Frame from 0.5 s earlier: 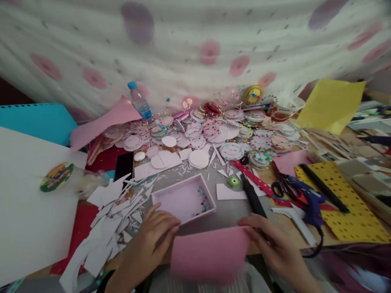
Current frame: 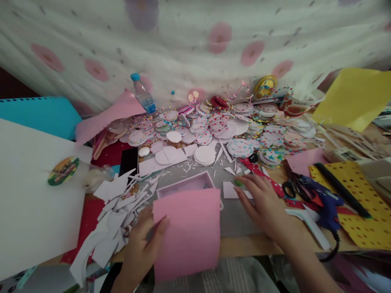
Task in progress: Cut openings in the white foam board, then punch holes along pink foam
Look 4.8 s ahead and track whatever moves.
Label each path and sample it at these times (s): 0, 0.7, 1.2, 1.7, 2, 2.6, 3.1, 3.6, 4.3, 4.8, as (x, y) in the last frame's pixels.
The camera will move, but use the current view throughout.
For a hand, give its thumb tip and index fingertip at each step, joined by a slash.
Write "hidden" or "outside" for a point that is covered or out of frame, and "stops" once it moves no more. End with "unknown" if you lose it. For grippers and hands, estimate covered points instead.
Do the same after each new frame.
pink foam sheet: (187, 233) (173, 230) (182, 241) (176, 241) (177, 239) (177, 238) (183, 241) (181, 246) (184, 253) (185, 255)
small green hole punch: (239, 181) (205, 187) (219, 203) (216, 191) (205, 206) (197, 210) (194, 208) stops
shallow white box tray: (188, 192) (185, 208) stops
left hand: (167, 218)/(171, 215) (160, 214)/(165, 217) (167, 225)/(172, 224) (163, 221)/(166, 234) (163, 228)/(165, 238) (167, 230)/(172, 235) (169, 227)/(175, 228) (169, 226)/(175, 228) (168, 224)/(173, 227) (170, 223)/(175, 228)
right hand: (238, 191)/(233, 182) (200, 195)/(195, 186) (201, 215)/(205, 204) (202, 205)/(198, 192) (186, 227)/(180, 200) (180, 225)/(171, 207) (179, 226)/(171, 207) (178, 233)/(175, 217) (179, 228)/(175, 217) (177, 231)/(175, 217)

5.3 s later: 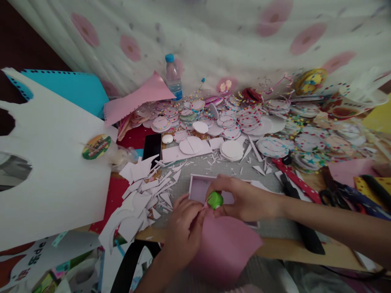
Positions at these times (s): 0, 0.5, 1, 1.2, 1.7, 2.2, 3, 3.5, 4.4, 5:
pink foam sheet: (223, 244) (222, 240) (223, 243) (223, 243) (221, 240) (218, 236) (215, 242) (212, 242) (209, 241) (205, 238)
small green hole punch: (215, 200) (215, 199) (217, 200) (216, 200) (219, 202) (220, 202) (220, 201) (221, 204) (223, 204) (223, 207)
left hand: (203, 210)/(208, 216) (200, 208)/(206, 211) (200, 209)/(205, 212) (201, 209)/(206, 213) (198, 209)/(203, 211) (195, 207)/(199, 207) (194, 208)/(199, 208) (189, 207)/(194, 207) (185, 207)/(190, 205) (179, 208)/(183, 204)
right hand: (212, 214)/(213, 208) (213, 215)/(210, 203) (214, 215)/(215, 206) (214, 213)/(215, 206) (217, 219)/(218, 208) (220, 218)/(216, 206) (218, 212)/(218, 206) (221, 218)/(217, 208) (221, 217)/(219, 208) (224, 225)/(220, 212)

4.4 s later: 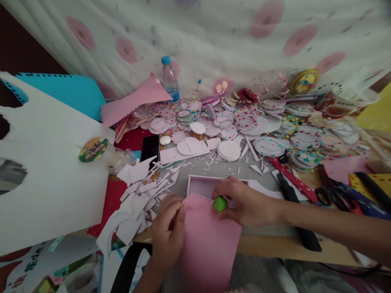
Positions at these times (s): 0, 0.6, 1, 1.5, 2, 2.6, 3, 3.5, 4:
pink foam sheet: (206, 242) (203, 239) (202, 237) (198, 236) (198, 234) (196, 232) (195, 228) (182, 223) (168, 232)
small green hole punch: (221, 204) (220, 207) (219, 204) (221, 206) (222, 205) (224, 203) (223, 200) (233, 185) (231, 190)
left hand: (182, 208)/(188, 206) (176, 209)/(181, 205) (176, 208)/(181, 205) (171, 208)/(177, 203) (170, 208)/(175, 203) (168, 208)/(174, 203) (167, 206)/(169, 199) (155, 207)/(154, 204) (138, 222)/(140, 214)
right hand: (219, 217)/(217, 208) (222, 225)/(218, 212) (219, 218)/(216, 210) (221, 218)/(220, 211) (223, 217)/(221, 210) (223, 216)/(223, 210) (223, 214)/(221, 206) (235, 181)/(224, 193) (232, 189)/(221, 188)

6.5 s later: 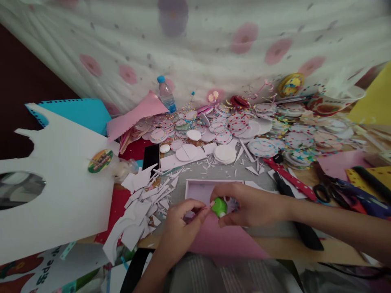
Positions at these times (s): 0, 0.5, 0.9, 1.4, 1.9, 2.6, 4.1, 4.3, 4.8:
pink foam sheet: (224, 236) (215, 239) (213, 237) (211, 237) (214, 236) (213, 236) (213, 240) (212, 242) (212, 237)
small green hole punch: (220, 208) (211, 203) (210, 196) (213, 198) (213, 203) (211, 204) (211, 210) stops
left hand: (206, 208)/(208, 211) (215, 227)/(200, 184) (218, 208)/(215, 189) (200, 204)/(199, 206) (195, 203)/(195, 209) (195, 205)/(195, 210) (197, 209)/(198, 211) (196, 209)/(198, 208) (212, 231)/(205, 192)
right hand: (219, 226)/(215, 212) (210, 215)/(208, 208) (213, 204)/(206, 201) (210, 210)/(211, 203) (210, 218)/(210, 206) (208, 222)/(208, 209) (210, 226)/(207, 211) (209, 227)/(207, 213) (210, 221)/(210, 213)

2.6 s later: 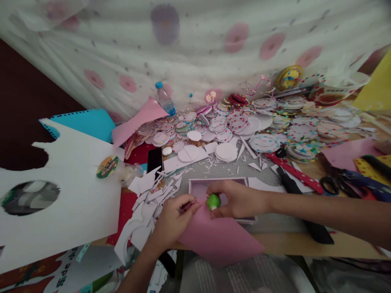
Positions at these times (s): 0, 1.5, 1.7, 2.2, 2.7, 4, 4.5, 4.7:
left hand: (197, 203)/(198, 208) (199, 207)/(201, 209) (199, 207)/(201, 207) (215, 227)/(207, 191) (217, 218)/(210, 187) (191, 215)/(193, 214) (196, 214)/(197, 214) (194, 212)/(194, 214)
right hand: (211, 219)/(211, 206) (214, 223)/(210, 209) (212, 224)/(210, 211) (213, 218)/(213, 211) (218, 210)/(217, 207) (218, 211)/(218, 201) (220, 211)/(220, 205) (217, 208)/(220, 203)

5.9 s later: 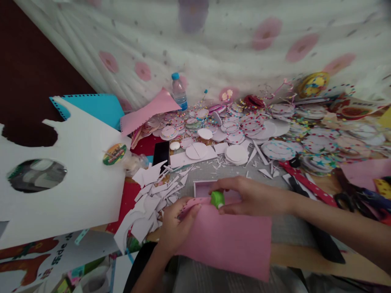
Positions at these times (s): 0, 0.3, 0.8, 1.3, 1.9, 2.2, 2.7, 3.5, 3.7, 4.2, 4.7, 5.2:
pink foam sheet: (225, 237) (225, 234) (226, 232) (227, 235) (227, 240) (229, 248) (236, 251) (229, 242) (229, 241) (227, 241) (224, 243) (229, 244)
small green hole punch: (218, 199) (220, 201) (220, 200) (221, 200) (219, 201) (217, 204) (221, 207) (223, 204) (223, 203) (223, 203) (219, 202) (220, 199)
left hand: (197, 205)/(196, 202) (200, 202)/(201, 202) (201, 202)/(203, 202) (201, 203)/(202, 203) (208, 212)/(201, 184) (228, 222)/(222, 188) (232, 220)/(225, 199) (204, 205)/(203, 213) (203, 204)/(202, 214) (202, 203)/(203, 212) (232, 229)/(216, 194) (222, 206)/(219, 194)
right hand: (222, 212)/(210, 198) (222, 217)/(212, 204) (223, 218)/(212, 202) (222, 216)/(216, 204) (220, 212)/(216, 206) (223, 211)/(216, 209) (222, 217)/(217, 210) (227, 218)/(221, 207) (226, 217)/(221, 206) (225, 216)/(223, 208) (222, 210)/(219, 204) (224, 203)/(221, 201)

